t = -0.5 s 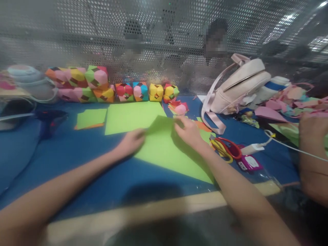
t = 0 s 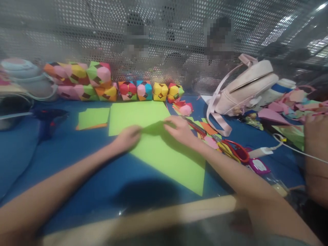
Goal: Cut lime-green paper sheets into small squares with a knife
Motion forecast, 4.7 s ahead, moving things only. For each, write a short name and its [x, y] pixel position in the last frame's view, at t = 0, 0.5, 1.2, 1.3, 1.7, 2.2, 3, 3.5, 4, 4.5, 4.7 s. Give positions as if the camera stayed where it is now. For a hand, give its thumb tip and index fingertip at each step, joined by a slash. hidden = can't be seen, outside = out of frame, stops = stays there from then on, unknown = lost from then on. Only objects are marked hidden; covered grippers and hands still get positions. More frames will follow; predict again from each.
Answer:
left hand: [140, 134]/[143, 135] [135, 132]/[138, 131] [134, 135]/[136, 134] [133, 136]/[136, 135] [131, 138]/[134, 138] [131, 137]/[133, 137] [134, 137]/[131, 138] [135, 135]/[134, 135] stops
right hand: [166, 124]/[163, 125] [170, 128]/[167, 128] [168, 152]/[164, 154] [167, 155]/[163, 157] [170, 157]/[169, 161] [170, 159]/[168, 164] [167, 161]/[168, 164] [167, 162]/[171, 167] [167, 164]/[170, 167] [169, 166]/[176, 171] [171, 167]/[176, 172]

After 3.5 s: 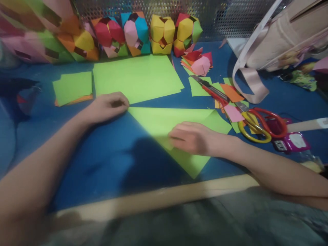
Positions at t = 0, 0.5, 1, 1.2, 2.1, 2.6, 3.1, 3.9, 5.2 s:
large lime-green paper sheet: [178, 131] [177, 130] [178, 130] [178, 131] [179, 133] [179, 132] [181, 133] [184, 133] [184, 137]
left hand: [128, 108]/[127, 108] [128, 107]/[128, 107] [128, 108]/[129, 108] [127, 108]/[130, 107] [154, 127]/[154, 125] [150, 124]/[148, 123] [149, 123]/[147, 123] [147, 124]/[146, 126] [158, 127]/[158, 125]
right hand: [170, 140]/[175, 145] [171, 142]/[175, 144] [173, 145]/[181, 149] [175, 146]/[182, 150] [174, 147]/[183, 152] [175, 149]/[181, 152] [175, 149]/[183, 153] [167, 129]/[156, 119] [168, 122]/[158, 114]

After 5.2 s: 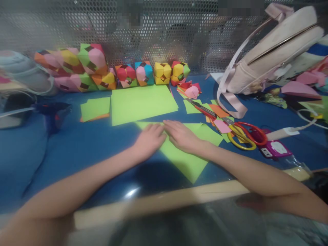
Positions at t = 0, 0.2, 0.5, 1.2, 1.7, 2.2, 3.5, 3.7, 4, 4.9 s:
left hand: [162, 138]/[162, 137] [160, 138]/[161, 136] [155, 137]/[159, 132] [154, 137]/[158, 131] [154, 137]/[157, 130] [153, 136]/[154, 127] [137, 124]/[136, 125] [134, 123]/[136, 124] stops
right hand: [170, 134]/[161, 128] [170, 135]/[161, 128] [171, 135]/[161, 128] [171, 135]/[161, 128] [169, 135]/[161, 128] [165, 140]/[166, 126] [189, 125]/[185, 126] [171, 145]/[162, 144] [173, 147]/[165, 154] [152, 143]/[144, 133]

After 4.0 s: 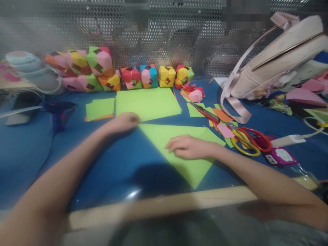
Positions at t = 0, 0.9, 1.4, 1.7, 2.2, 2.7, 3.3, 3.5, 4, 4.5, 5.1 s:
large lime-green paper sheet: [183, 147] [186, 147] [186, 148] [187, 148] [185, 149] [184, 150] [174, 143] [166, 135] [170, 78] [165, 127] [170, 137]
left hand: [136, 124]/[139, 125] [137, 125]/[141, 124] [145, 125]/[145, 125] [158, 140]/[156, 140] [157, 139]/[156, 131] [151, 133]/[144, 136] [154, 127]/[159, 117] [146, 119]/[151, 120] [136, 94]/[134, 92] [146, 133]/[151, 120] [145, 145]/[156, 142]
right hand: [176, 150]/[168, 157] [154, 145]/[146, 134] [171, 161]/[160, 148] [163, 142]/[162, 143] [157, 138]/[154, 128] [184, 137]/[184, 125] [187, 120]/[180, 118] [186, 119]/[177, 115] [176, 107]/[175, 98] [182, 127]/[178, 119] [189, 137]/[181, 129]

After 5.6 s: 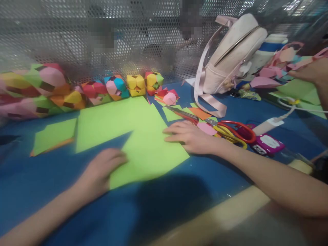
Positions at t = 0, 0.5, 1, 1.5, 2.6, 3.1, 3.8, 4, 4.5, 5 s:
large lime-green paper sheet: [150, 150] [144, 138] [143, 139] [139, 136] [139, 136] [140, 136] [139, 133] [139, 131] stops
left hand: [120, 171]/[129, 161] [114, 156]/[116, 150] [115, 160]/[114, 154] [108, 156]/[109, 154] [113, 153]/[106, 161] [113, 152]/[105, 161] [111, 145]/[107, 153] [112, 146]/[109, 150] [110, 146]/[109, 152] [112, 146]/[110, 147]
right hand: [176, 142]/[165, 143] [170, 140]/[167, 143] [169, 140]/[179, 145] [168, 137]/[183, 142] [167, 135]/[183, 138] [168, 136]/[181, 139] [167, 133]/[179, 138] [167, 130]/[178, 136] [168, 131]/[175, 136] [168, 131]/[175, 135]

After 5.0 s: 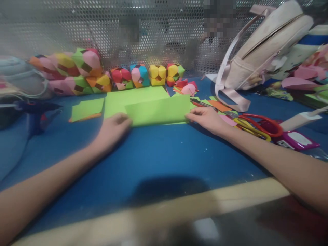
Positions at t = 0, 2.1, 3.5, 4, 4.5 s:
large lime-green paper sheet: [159, 111] [161, 112] [160, 110] [160, 107] [156, 105]
left hand: [133, 121]/[130, 124] [137, 120]/[132, 122] [137, 120]/[132, 121] [136, 118]/[132, 119] [131, 112]/[127, 113]
right hand: [185, 116]/[190, 122] [187, 118]/[191, 119] [185, 115]/[191, 120] [188, 109]/[192, 114] [185, 115]/[184, 115]

